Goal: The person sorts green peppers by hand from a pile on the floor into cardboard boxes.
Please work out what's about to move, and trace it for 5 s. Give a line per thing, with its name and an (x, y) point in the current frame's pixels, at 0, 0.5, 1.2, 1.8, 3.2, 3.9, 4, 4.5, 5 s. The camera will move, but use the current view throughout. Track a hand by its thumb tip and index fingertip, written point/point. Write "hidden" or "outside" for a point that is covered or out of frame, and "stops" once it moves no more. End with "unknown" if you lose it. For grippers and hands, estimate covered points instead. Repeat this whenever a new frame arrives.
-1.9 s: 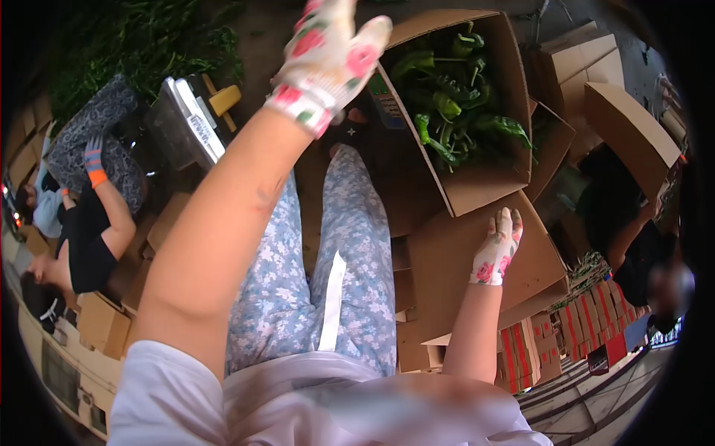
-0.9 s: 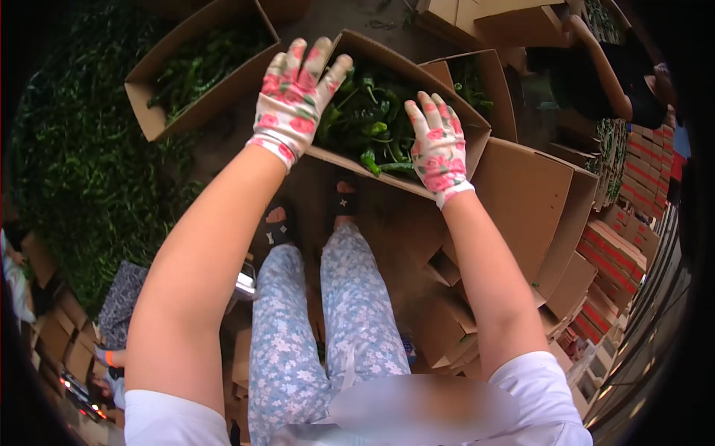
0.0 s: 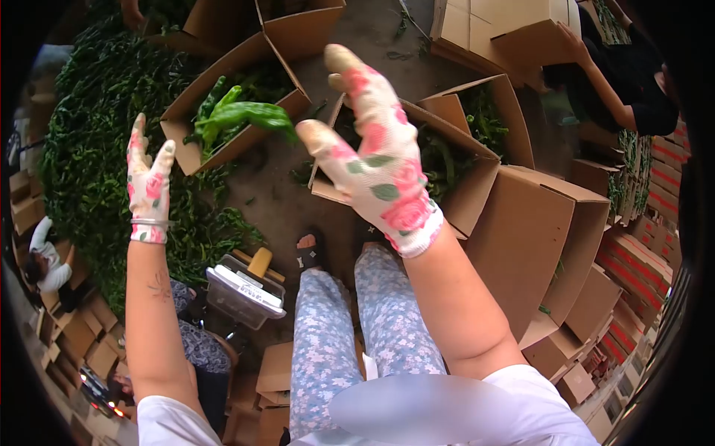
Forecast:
open cardboard box of green peppers: (430, 162) (409, 178) (477, 419) (530, 407) hidden hidden hidden hidden hidden
open cardboard box of green peppers: (534, 251) (534, 251) (534, 251) (534, 251) (538, 263) (421, 170) (448, 163) stops
left hand: (167, 140)/(140, 117) (325, 146)/(307, 145) (330, 387)/(317, 376) (514, 390)/(510, 385) (546, 234)/(535, 222) (337, 141)/(320, 130) (337, 149)/(320, 131) (313, 320)/(301, 306) (242, 317)/(215, 293)
right hand: (317, 128)/(338, 60) (475, 202)/(477, 211) (452, 400)/(447, 402) (521, 411)/(518, 414) (541, 325)/(541, 341) (479, 213)/(479, 219) (479, 210)/(478, 217) (474, 295)/(471, 290) (362, 345)/(357, 307)

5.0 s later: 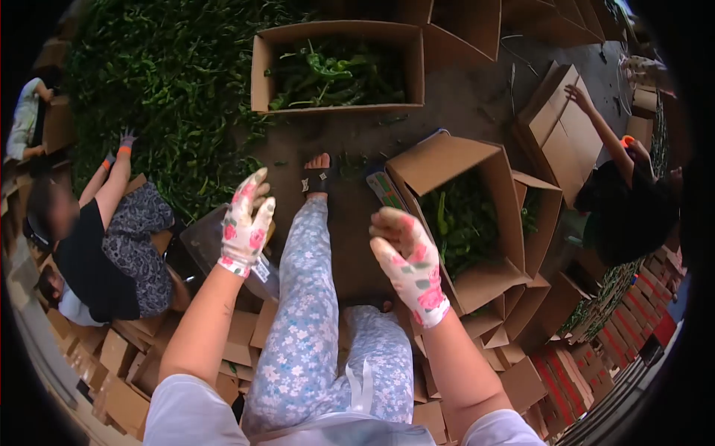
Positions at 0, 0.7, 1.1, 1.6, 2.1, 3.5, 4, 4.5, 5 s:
open cardboard box of green peppers: (460, 221) (460, 221) (460, 221) (460, 221) (460, 221) (448, 216) (398, 258) (447, 387) (478, 419)
large bunch of green peppers: hidden (331, 87) (334, 87) (371, 131) (442, 195) hidden hidden hidden hidden
left hand: (270, 201)/(261, 172) (335, 71)/(319, 70) (333, 66)/(318, 69) (363, 128)/(342, 110) (470, 218)/(456, 196) (416, 163)/(406, 159) (349, 196)/(338, 186) (487, 380)/(484, 373) (526, 424)/(526, 422)
right hand: (374, 243)/(382, 213) (332, 80)/(363, 80) (335, 73)/(357, 71) (382, 150)/(434, 113) (500, 224)/(505, 209) (477, 270)/(476, 284) (457, 331)/(448, 343) (445, 442)/outside (448, 441)/(446, 443)

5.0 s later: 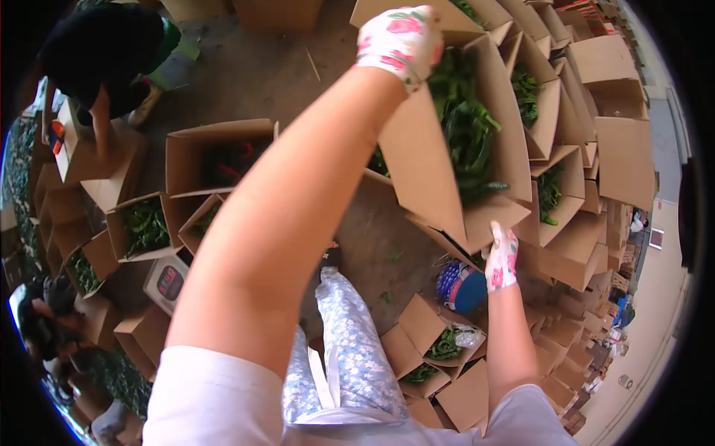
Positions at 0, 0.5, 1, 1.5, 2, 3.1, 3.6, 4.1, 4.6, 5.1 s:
open cardboard box of green peppers: (458, 139) (426, 126) (426, 126) (426, 126) (426, 126) (426, 126) (426, 126) (426, 126) (426, 126) hidden
open cardboard box of green peppers: (203, 223) (203, 223) (216, 265) (160, 349) (158, 286) (170, 326) (304, 226) (318, 193) (318, 193) hidden
open cardboard box of green peppers: (143, 340) (143, 340) (143, 340) (143, 340) (143, 340) (143, 340) (143, 340) (143, 340) (143, 340) (150, 366)
left hand: (434, 31)/(434, 30) (237, 300)/(230, 291) (234, 283)/(237, 287) (199, 364)/(203, 365) (158, 341)/(176, 340) (185, 365)/(192, 366) (282, 257)/(287, 263) (298, 235)/(298, 234) (164, 367)/(148, 371) (154, 381)/(155, 382)
right hand: (494, 221)/(497, 225) (485, 218)/(463, 220) (269, 244)/(277, 241) (164, 315)/(164, 313) (129, 291)/(128, 279) (202, 306)/(203, 305) (349, 201)/(352, 202) (345, 249)/(345, 236) (233, 330)/(229, 322) (120, 354)/(119, 348)

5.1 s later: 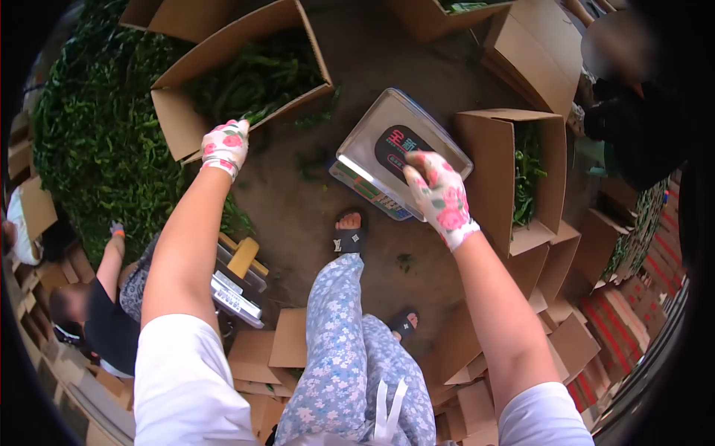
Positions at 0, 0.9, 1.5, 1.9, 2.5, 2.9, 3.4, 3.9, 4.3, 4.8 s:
open cardboard box of green peppers: (244, 80) (337, 186) (431, 184) (481, 170) stops
small handful of green peppers: hidden hidden hidden (345, 154) (337, 137) (362, 122) (347, 154) (416, 234) (599, 215) hidden
small handful of green peppers: hidden hidden hidden (304, 181) (319, 168) (322, 150) (372, 145) (329, 140) (474, 259) hidden
left hand: (244, 135)/(240, 133) (202, 167)/(195, 161) (273, 162)/(260, 151) (306, 207)/(294, 188) (333, 178)/(313, 174) (329, 162)/(316, 149) (365, 145)/(371, 141) (321, 149)/(314, 140) (477, 275)/(474, 254) (430, 224)/(409, 191)
right hand: (409, 172)/(412, 159) (437, 242)/(438, 255) (479, 281)/(476, 286) (348, 213)/(347, 192) (350, 138)/(346, 130) (369, 124)/(368, 117) (356, 168)/(364, 160) (399, 270)/(401, 257) (578, 230)/(561, 220) (568, 258)/(580, 242)

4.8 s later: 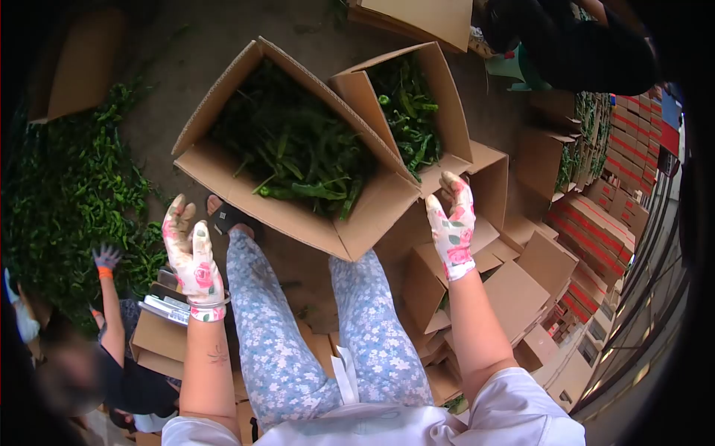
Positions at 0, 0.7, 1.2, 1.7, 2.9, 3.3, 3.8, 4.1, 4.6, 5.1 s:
open cardboard box of green peppers: (404, 111) (404, 111) (404, 111) (404, 111) (404, 111) (422, 117) (404, 219) (403, 243) (399, 229) (395, 246)
bunch of green peppers: hidden hidden hidden (124, 181) (260, 172) hidden hidden hidden hidden hidden
left hand: (198, 224)/(179, 202) (270, 295)/(259, 278) (131, 244)/(131, 243) (118, 212)/(127, 214) (218, 190)/(230, 164) (254, 210)/(213, 190) (226, 233)/(203, 210) (292, 277)/(285, 264) (388, 200)/(377, 193) (394, 260)/(402, 240)
right hand: (431, 198)/(446, 175) (387, 143)/(392, 125) (147, 230)/(143, 206) (111, 156)/(120, 130) (275, 237)/(283, 200) (412, 205)/(421, 200) (382, 282)/(383, 284) (381, 298)/(388, 294) (404, 281)/(400, 289) (409, 286)/(402, 292)

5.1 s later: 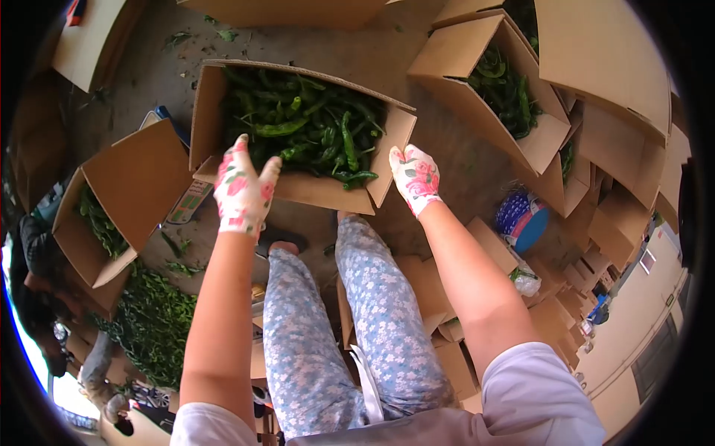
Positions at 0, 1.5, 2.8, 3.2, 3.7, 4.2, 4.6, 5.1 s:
open cardboard box of green peppers: (299, 132) (349, 159) (349, 159) (331, 168) (592, 194) (572, 154) (579, 166) hidden
left hand: (268, 162)/(241, 136) (277, 150)/(279, 124) (251, 179)/(238, 143) (246, 184)/(234, 187) (581, 197)/(565, 197) (522, 194)/(510, 175) (265, 350)/(243, 331) (242, 363)/(235, 354)
right hand: (394, 149)/(402, 166) (375, 146)/(373, 141) (439, 254)/(441, 245) (418, 190)/(415, 194) (625, 230)/(622, 237) (610, 207)/(613, 201) (503, 268)/(503, 261) (166, 325)/(153, 309)

